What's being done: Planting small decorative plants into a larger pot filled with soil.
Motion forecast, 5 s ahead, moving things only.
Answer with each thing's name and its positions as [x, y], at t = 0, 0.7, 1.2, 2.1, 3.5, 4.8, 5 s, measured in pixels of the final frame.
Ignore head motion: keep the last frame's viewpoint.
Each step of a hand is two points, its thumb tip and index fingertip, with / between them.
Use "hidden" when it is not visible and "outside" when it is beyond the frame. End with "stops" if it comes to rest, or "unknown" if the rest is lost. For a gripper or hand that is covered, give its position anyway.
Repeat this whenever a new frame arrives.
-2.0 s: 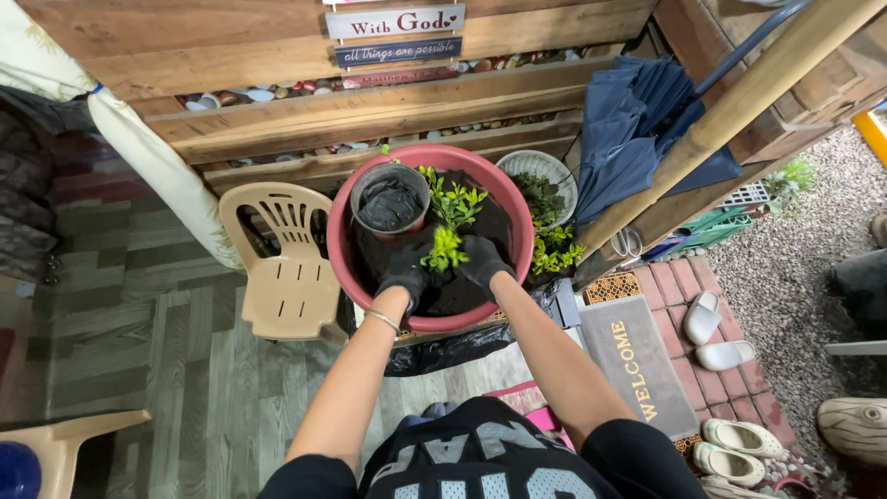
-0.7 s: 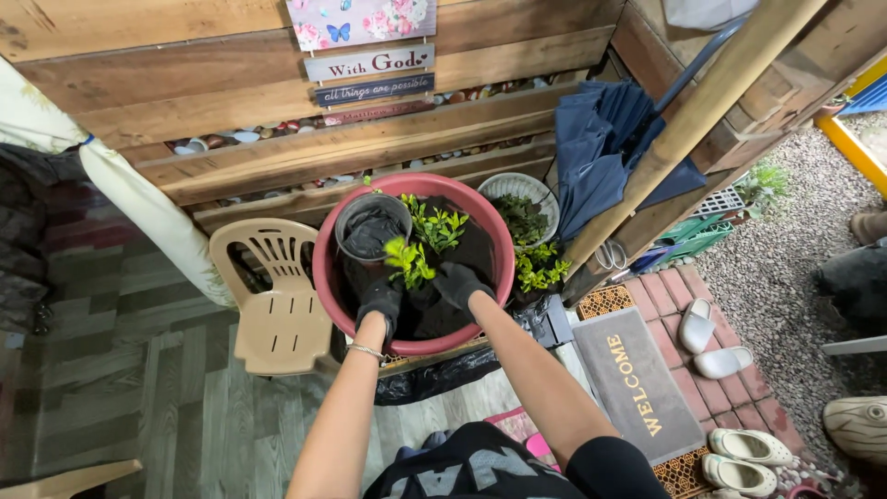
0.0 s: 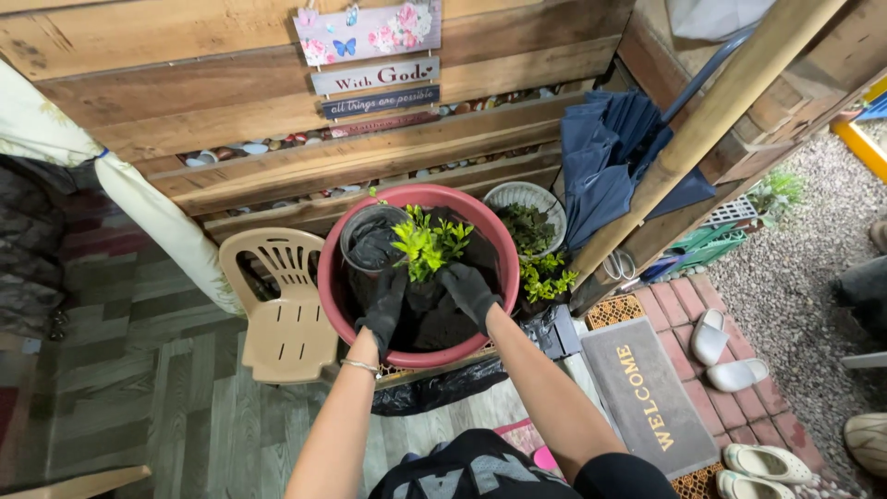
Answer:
green seedling in a black nursery bag: [425, 261] [432, 265] [431, 277] [428, 266] [424, 293] [428, 263] [427, 259]
left hand: [403, 274]/[400, 267] [412, 273]/[416, 261] [414, 276]/[417, 268] [424, 287]/[415, 259] [411, 292]/[412, 284] [406, 275]/[411, 258] [416, 292]/[405, 252]
right hand: [441, 273]/[440, 275] [434, 276]/[419, 270] [432, 282]/[433, 259] [430, 279]/[429, 252] [423, 278]/[412, 270] [437, 265]/[425, 257] [450, 259]/[432, 254]

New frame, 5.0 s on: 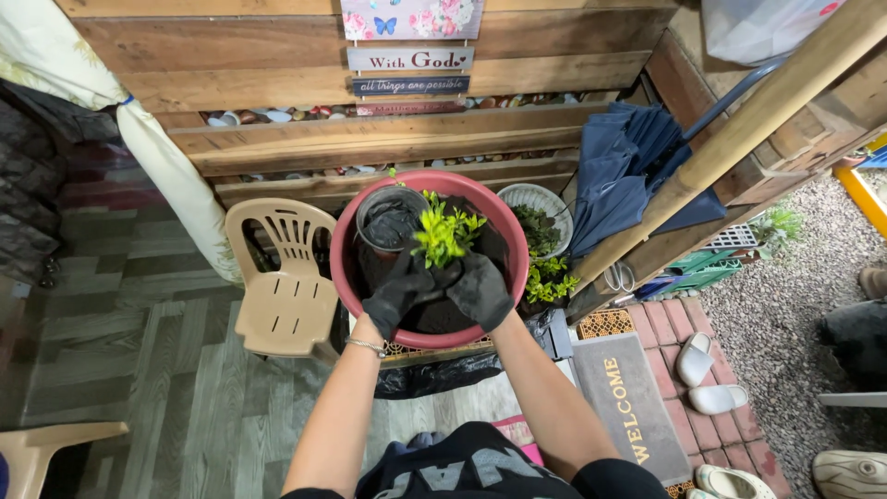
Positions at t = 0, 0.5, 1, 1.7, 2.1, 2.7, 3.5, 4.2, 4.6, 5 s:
green seedling in a black nursery bag: [441, 251] [430, 244] [435, 244] [440, 254] [426, 266] [436, 284] [431, 256] [431, 258] [428, 263] [432, 269]
left hand: [427, 282]/[419, 242] [434, 271]/[420, 241] [421, 261]/[421, 242] [429, 266]/[428, 244] [418, 265]/[427, 255] [426, 268]/[431, 262] [416, 265]/[420, 253] [429, 278]/[423, 253] [419, 274]/[412, 246] [417, 280]/[418, 251]
right hand: [464, 254]/[447, 247] [442, 265]/[442, 244] [453, 261]/[440, 256] [444, 267]/[443, 246] [451, 271]/[442, 245] [442, 270]/[439, 253] [437, 264]/[438, 244] [447, 263]/[441, 246] [445, 268]/[438, 248] [444, 279]/[442, 271]

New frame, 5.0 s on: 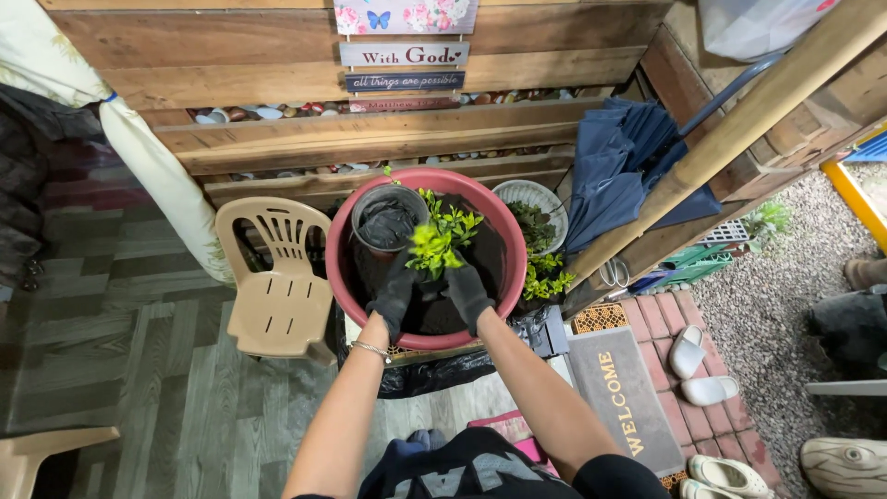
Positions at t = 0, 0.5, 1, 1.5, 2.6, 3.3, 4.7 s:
left hand: [418, 273]/[418, 244] [407, 261]/[411, 253] [397, 252]/[412, 245] [402, 252]/[421, 250] [409, 255]/[425, 252] [434, 277]/[430, 250] [430, 281]/[427, 262]
right hand: [444, 272]/[442, 264] [452, 263]/[456, 251] [443, 266]/[445, 248] [432, 272]/[442, 244] [455, 268]/[449, 254] [435, 298]/[448, 249] [441, 279]/[442, 256]

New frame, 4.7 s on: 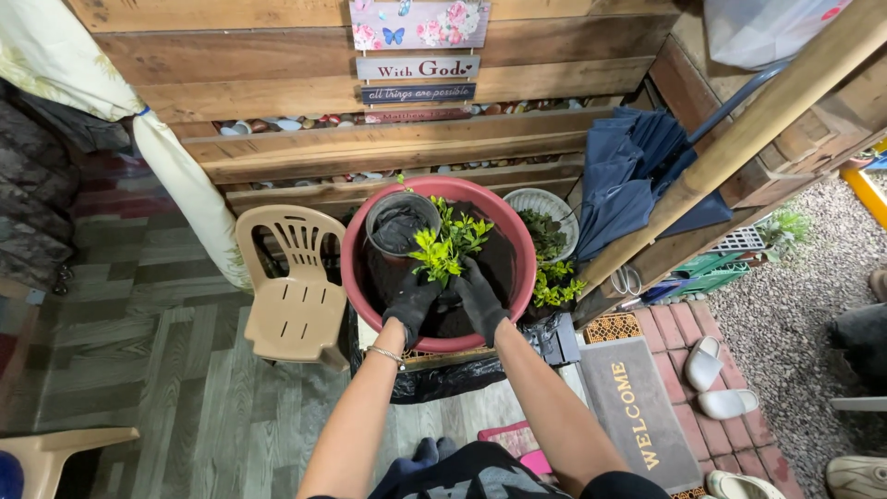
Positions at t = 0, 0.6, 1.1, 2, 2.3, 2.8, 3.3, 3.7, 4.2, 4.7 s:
green seedling in a black nursery bag: [441, 269] [454, 263] [453, 266] [440, 268] [438, 266] [453, 267] [473, 277] [595, 290] [542, 323] [540, 313]
left hand: [442, 281]/[439, 263] [444, 279]/[439, 266] [450, 284]/[444, 259] [437, 292]/[441, 275] [439, 273]/[435, 261] [435, 277]/[435, 259] [426, 278]/[416, 260] [411, 273]/[404, 265] [411, 275]/[402, 276] [409, 276]/[401, 277]
right hand: [452, 279]/[454, 257] [467, 273]/[462, 264] [460, 285]/[457, 259] [458, 278]/[452, 278] [458, 274]/[452, 264] [469, 276]/[460, 270] [491, 292]/[489, 295] [610, 297]/[607, 293] [534, 350]/[530, 340] [531, 340]/[531, 332]

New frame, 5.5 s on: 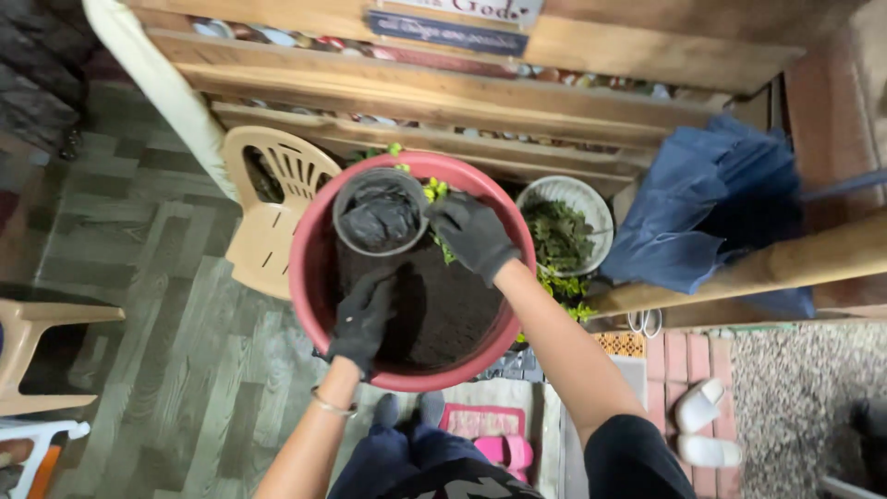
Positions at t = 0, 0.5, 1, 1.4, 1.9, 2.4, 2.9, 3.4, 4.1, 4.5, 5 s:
small black plastic nursery bag: hidden [382, 221] [401, 303] [402, 308] [412, 312] [387, 295] [389, 302] [421, 302] [429, 302] stops
left hand: [384, 286]/[391, 273] [392, 290]/[398, 291] [377, 279]/[387, 259] [405, 302]/[403, 272] [392, 304]/[401, 299] [357, 285]/[358, 275] [358, 289]/[367, 280] [400, 301]/[418, 279] [418, 310]/[422, 277] [413, 311]/[426, 275] [422, 315]/[430, 275]
right hand: [435, 220]/[430, 212] [393, 210]/[389, 200] [433, 310]/[433, 293] [412, 334]/[411, 312] [435, 321]/[433, 306] [463, 314]/[471, 294] [405, 298]/[406, 284] [457, 320]/[457, 308] [453, 289]/[446, 277] [440, 365]/[433, 318] [462, 312]/[464, 303]

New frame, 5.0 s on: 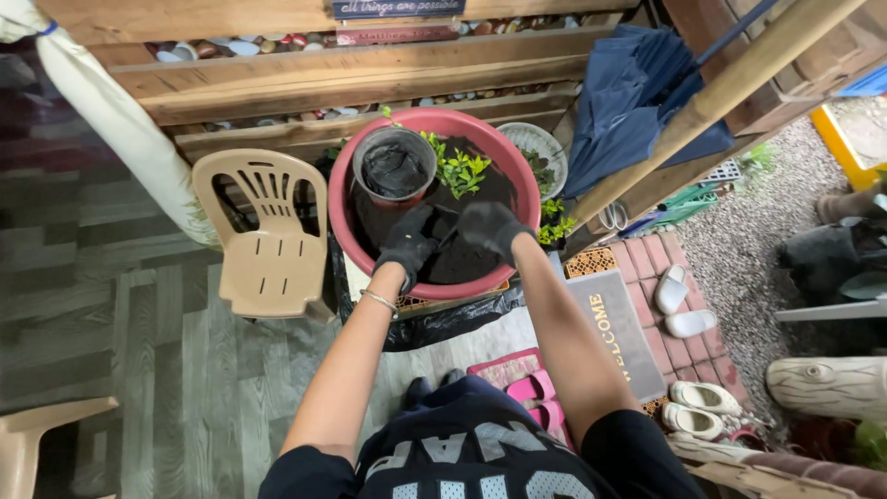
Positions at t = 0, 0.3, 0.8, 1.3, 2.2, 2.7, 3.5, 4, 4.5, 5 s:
left hand: [434, 240]/[429, 206] [436, 233]/[428, 212] [410, 228]/[413, 217] [401, 233]/[411, 215] [414, 232]/[413, 204] [421, 234]/[416, 204] [403, 217]/[404, 203] [414, 228]/[413, 221] [412, 235]/[413, 217] [400, 224]/[390, 206]
right hand: [462, 235]/[461, 228] [433, 217]/[427, 202] [441, 241]/[441, 243] [443, 233]/[438, 235] [438, 281]/[430, 276] [436, 204]/[424, 194] [415, 282]/[418, 271] [449, 271]/[445, 268] [427, 221]/[416, 206] [446, 211]/[451, 213]

